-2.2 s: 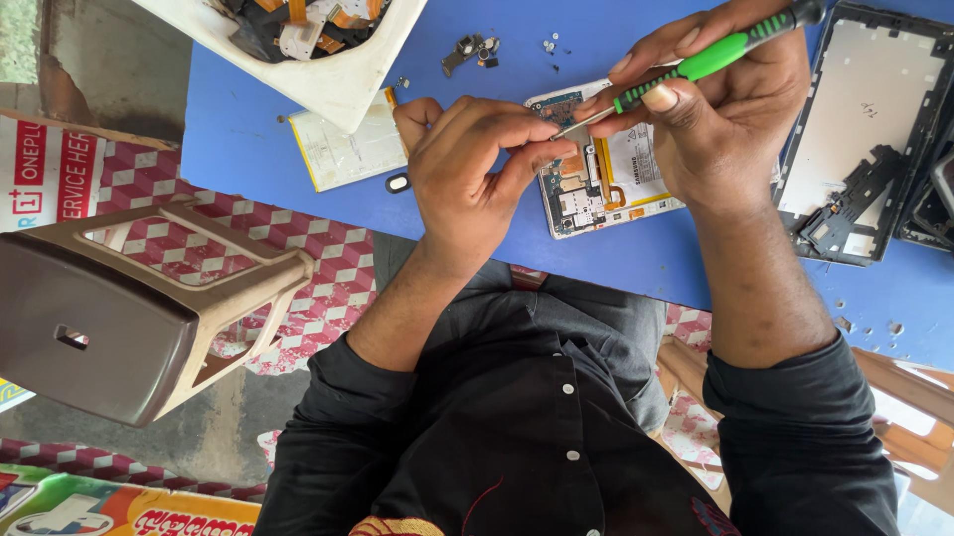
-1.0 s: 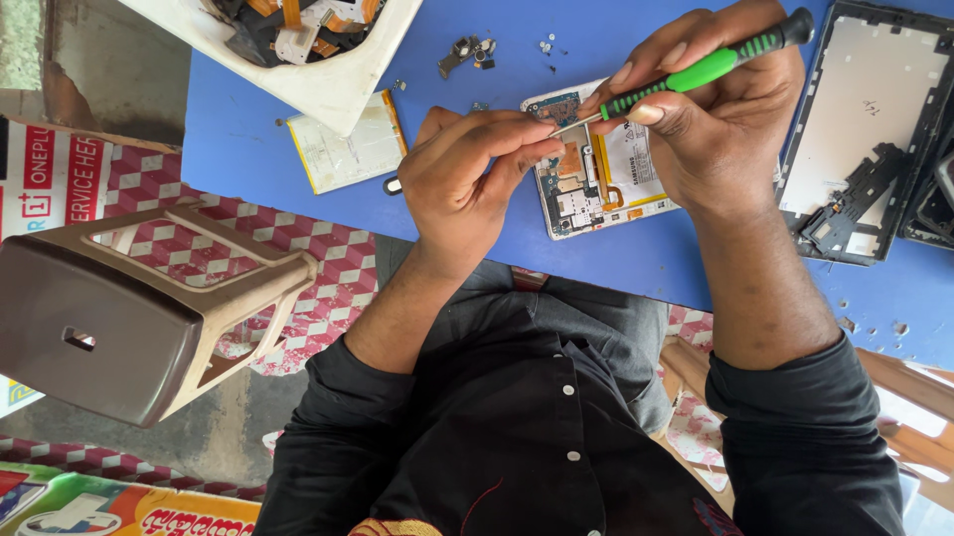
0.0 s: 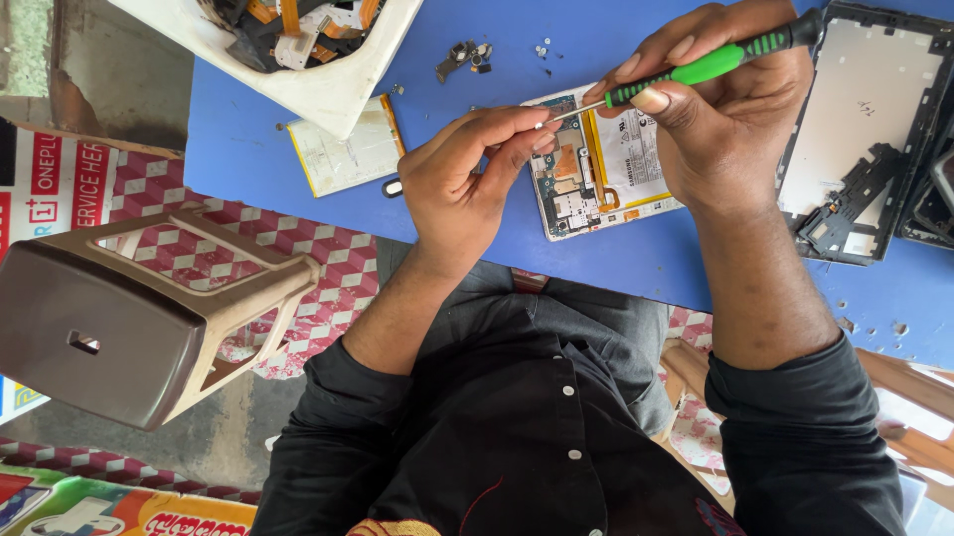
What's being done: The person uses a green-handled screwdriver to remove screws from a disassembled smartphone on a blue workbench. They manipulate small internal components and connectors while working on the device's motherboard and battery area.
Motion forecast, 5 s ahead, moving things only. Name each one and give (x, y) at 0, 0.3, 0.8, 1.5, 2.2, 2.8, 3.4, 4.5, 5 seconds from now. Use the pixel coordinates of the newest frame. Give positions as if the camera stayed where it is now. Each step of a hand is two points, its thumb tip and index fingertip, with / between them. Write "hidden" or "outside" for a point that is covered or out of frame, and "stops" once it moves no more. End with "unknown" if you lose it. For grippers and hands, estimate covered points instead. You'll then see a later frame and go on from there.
green-handled screwdriver: (702, 67) (702, 70) (699, 74) (678, 91) (673, 87) (685, 87) stops
left hand: (540, 133)/(538, 110) (537, 132)/(533, 109) (545, 136)/(539, 116) (544, 127)/(539, 111) (554, 126)/(547, 117) (551, 128)/(545, 114) (557, 130)/(548, 112) stops
right hand: (641, 93)/(684, 57) (642, 96)/(686, 65) (631, 94)/(685, 55) (609, 107)/(677, 63) (613, 92)/(749, 22) (627, 84)/(765, 10) (641, 75)/(772, 14) (640, 81)/(772, 19) (640, 75)/(768, 10)

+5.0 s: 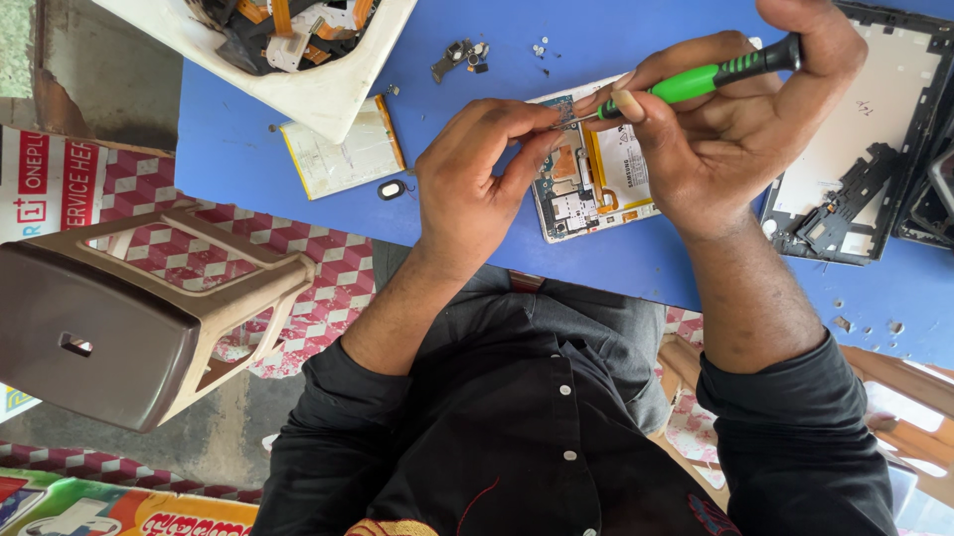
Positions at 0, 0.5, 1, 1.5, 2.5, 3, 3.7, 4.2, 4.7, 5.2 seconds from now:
right hand: (636, 76)/(766, 12) (631, 81)/(755, 18) (632, 84)/(754, 19) (632, 93)/(762, 17) (628, 92)/(747, 19) (631, 90)/(753, 17) (634, 97)/(753, 26) (629, 92)/(745, 25) (632, 89)/(744, 28) (637, 94)/(758, 32)

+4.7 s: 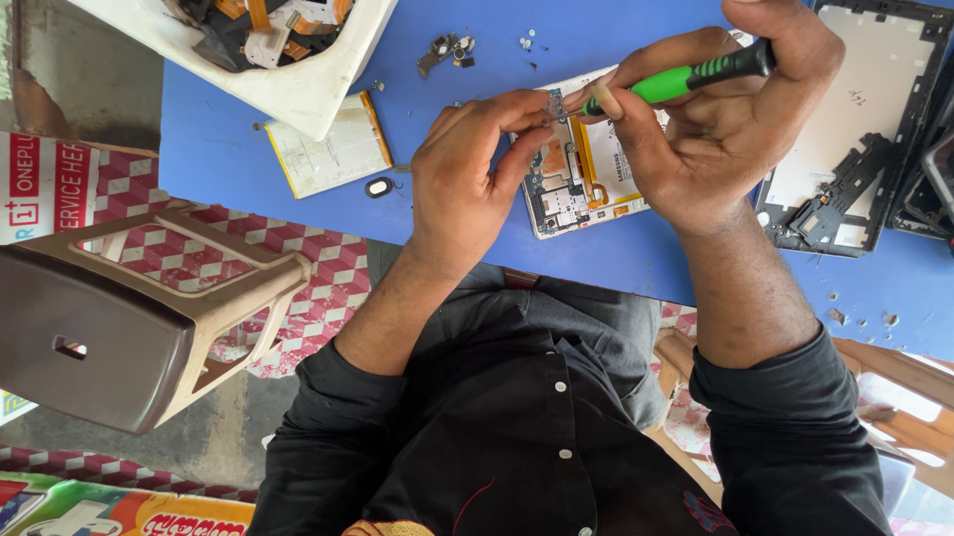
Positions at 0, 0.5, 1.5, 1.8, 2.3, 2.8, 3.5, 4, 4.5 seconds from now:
green-handled screwdriver: (660, 85) (665, 85) (668, 79) (664, 82) (649, 89) (627, 86) (611, 84) (605, 77) (608, 74)
left hand: (546, 132)/(536, 98) (545, 127)/(535, 98) (546, 126)/(537, 92) (547, 124)/(537, 94) (549, 122)/(544, 104) (554, 123)/(556, 98) (565, 117)/(564, 81) (542, 115)/(560, 76) (543, 109)/(551, 77)
right hand: (620, 79)/(731, 12) (625, 84)/(745, 16) (624, 79)/(749, 6) (620, 77)/(743, 6) (609, 86)/(721, 17) (590, 82)/(690, 24) (578, 91)/(636, 71) (584, 87)/(632, 55) (577, 86)/(634, 57)

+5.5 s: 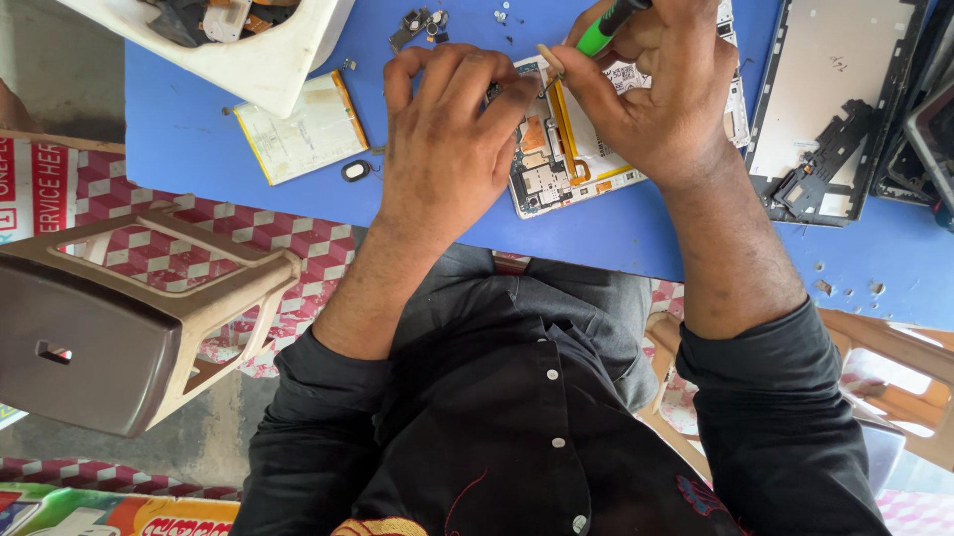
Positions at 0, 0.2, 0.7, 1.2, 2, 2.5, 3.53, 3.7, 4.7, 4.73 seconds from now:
green-handled screwdriver: (595, 37) (597, 39) (609, 34) (605, 40) (594, 61) (589, 72) (595, 58) (597, 49) (586, 43) (586, 43)
left hand: (510, 118)/(529, 82) (518, 117)/(531, 86) (515, 123)/(529, 93) (513, 125)/(534, 91) (508, 130)/(520, 105) (511, 132)/(517, 111) (501, 116)/(517, 86) (493, 114)/(514, 79) (519, 120)/(530, 105) (519, 120)/(531, 104)
right hand: (565, 42)/outside (568, 41)/outside (580, 36)/outside (573, 42)/outside (567, 78)/(587, 66) (563, 89)/(579, 76) (615, 29)/(603, 45) (628, 17)/(607, 33) (612, 16)/(606, 29) (612, 15)/(605, 31)

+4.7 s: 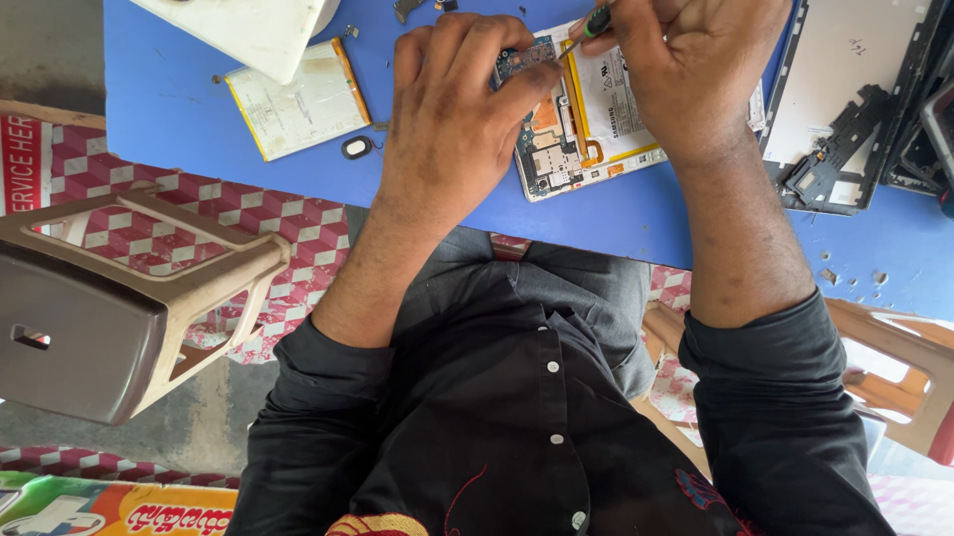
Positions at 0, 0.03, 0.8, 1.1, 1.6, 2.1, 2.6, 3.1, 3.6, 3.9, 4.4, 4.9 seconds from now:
green-handled screwdriver: (602, 15) (602, 15) (610, 10) (604, 16) (601, 23) (603, 27) (605, 27) (610, 21) (612, 14) (617, 9) outside outside
left hand: (528, 97)/(542, 80) (529, 97)/(543, 79) (525, 100)/(538, 77) (514, 107)/(530, 66) (515, 104)/(531, 67) (518, 105)/(532, 67) (520, 104)/(533, 66) (518, 108)/(536, 70) (522, 101)/(542, 66) (524, 102)/(541, 67) (522, 109)/(544, 57) (521, 104)/(532, 59)
right hand: outside/(624, 0) outside/(623, 3) outside outside/(619, 6) outside/(618, 9) outside/(630, 7) outside outside/(623, 3) outside/(625, 11) outside/(633, 6) outside outside

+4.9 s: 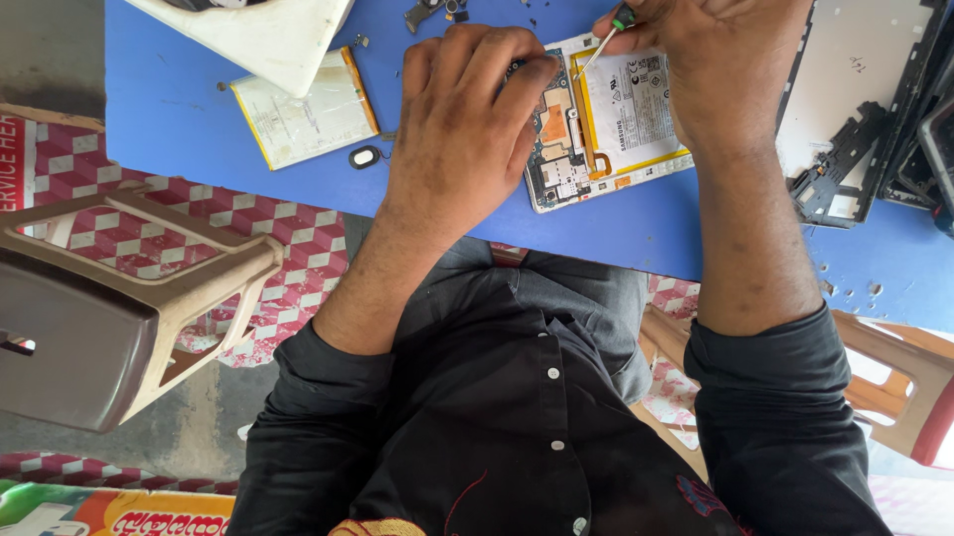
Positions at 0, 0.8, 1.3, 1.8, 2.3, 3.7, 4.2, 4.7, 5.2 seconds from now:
green-handled screwdriver: (626, 13) (618, 18) (619, 15) (612, 21) (609, 21) (601, 33) (610, 27) (606, 30) (606, 37)
left hand: (526, 115)/(539, 72) (525, 122)/(546, 78) (526, 122)/(546, 79) (529, 122)/(549, 83) (533, 114)/(548, 85) (529, 115)/(544, 100) (532, 111)/(545, 99) (524, 112)/(537, 82) (520, 114)/(541, 70)
right hand: outside outside outside outside/(626, 5) outside/(625, 7) (653, 11)/(631, 23) (652, 1)/(632, 18) (632, 4)/(625, 8) outside/(637, 10)

